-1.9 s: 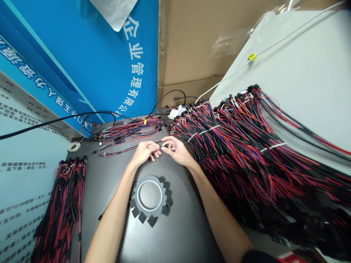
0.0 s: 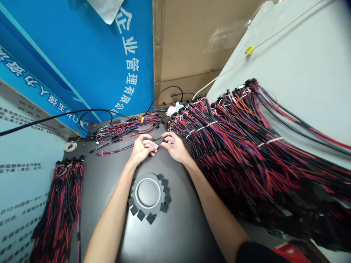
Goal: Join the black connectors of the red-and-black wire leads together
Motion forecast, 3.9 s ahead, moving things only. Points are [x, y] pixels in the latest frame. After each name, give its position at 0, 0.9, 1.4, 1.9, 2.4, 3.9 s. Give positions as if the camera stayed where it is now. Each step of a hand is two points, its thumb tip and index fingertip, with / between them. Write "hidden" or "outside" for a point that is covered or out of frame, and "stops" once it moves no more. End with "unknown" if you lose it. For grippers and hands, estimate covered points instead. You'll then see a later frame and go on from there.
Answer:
left hand: [160, 147]/[151, 139] [159, 148]/[150, 140] [156, 147]/[157, 148] [159, 145]/[158, 150] [156, 145]/[155, 150] [152, 143]/[151, 146]

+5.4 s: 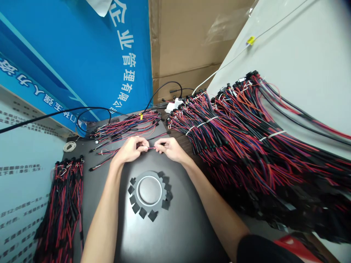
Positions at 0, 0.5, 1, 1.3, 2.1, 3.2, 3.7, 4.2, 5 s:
red-and-black wire lead with black connectors: [132, 150] [130, 152] [130, 152] [128, 152] [129, 149] [126, 149] [127, 151] [124, 156] [123, 156]
left hand: [148, 148]/[148, 151] [150, 146]/[149, 152] [154, 145]/[153, 150] [147, 145]/[146, 147] [138, 145]/[134, 142] [116, 150]/[109, 148] [126, 152]/[123, 144] [152, 147]/[155, 150] [153, 147]/[154, 147]
right hand: [154, 146]/[155, 149] [154, 144]/[155, 146] [154, 145]/[153, 139] [154, 145]/[153, 139] [155, 144]/[155, 138] [155, 145]/[160, 139] [155, 146]/[158, 139] [156, 148]/[155, 141] [154, 149]/[154, 141]

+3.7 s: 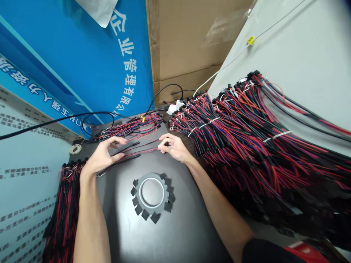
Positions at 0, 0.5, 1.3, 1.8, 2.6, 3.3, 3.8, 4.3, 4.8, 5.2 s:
red-and-black wire lead with black connectors: [129, 153] [126, 158] [126, 158] [126, 159] [128, 157] [129, 158] [130, 159] [129, 158] [128, 160] [129, 162]
left hand: [128, 154]/[126, 146] [154, 149]/[157, 152] [155, 149]/[156, 148] [152, 150]/[156, 147] [149, 150]/[142, 142] [127, 158]/[119, 154] [126, 161]/[131, 154] [159, 146]/[158, 151] [157, 147]/[157, 150] [155, 146]/[157, 147]

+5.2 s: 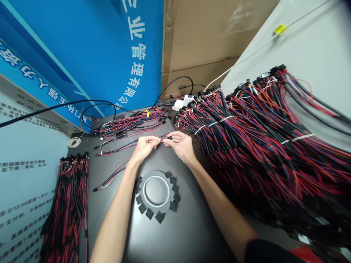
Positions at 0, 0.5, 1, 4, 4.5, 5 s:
red-and-black wire lead with black connectors: [132, 159] [133, 158] [133, 158] [127, 167] stops

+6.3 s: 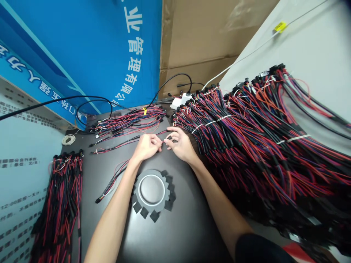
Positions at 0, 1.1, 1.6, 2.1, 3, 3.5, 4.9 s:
red-and-black wire lead with black connectors: [129, 161] [132, 155] [131, 155] [132, 150] stops
left hand: [159, 144]/[162, 146] [155, 144]/[159, 145] [152, 143]/[157, 145] [154, 144]/[156, 146] [154, 148]/[154, 150] [157, 144]/[155, 147] [151, 142]/[149, 147]
right hand: [164, 140]/[166, 130] [167, 135]/[181, 131] [164, 134]/[174, 126] [157, 137]/[165, 128] [157, 140]/[168, 133] [159, 138]/[169, 131] [160, 136]/[171, 130]

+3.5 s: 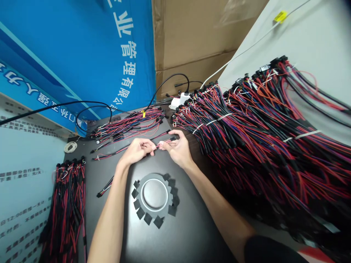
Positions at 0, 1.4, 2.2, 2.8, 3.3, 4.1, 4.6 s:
left hand: [157, 148]/[156, 151] [151, 147]/[150, 151] [150, 149]/[148, 152] [148, 147]/[150, 149] stops
right hand: [158, 142]/[169, 134] [160, 140]/[171, 133] [159, 140]/[169, 132] [171, 134]/[173, 128] [176, 131]/[175, 129] [172, 137]/[167, 138] [171, 135]/[165, 137]

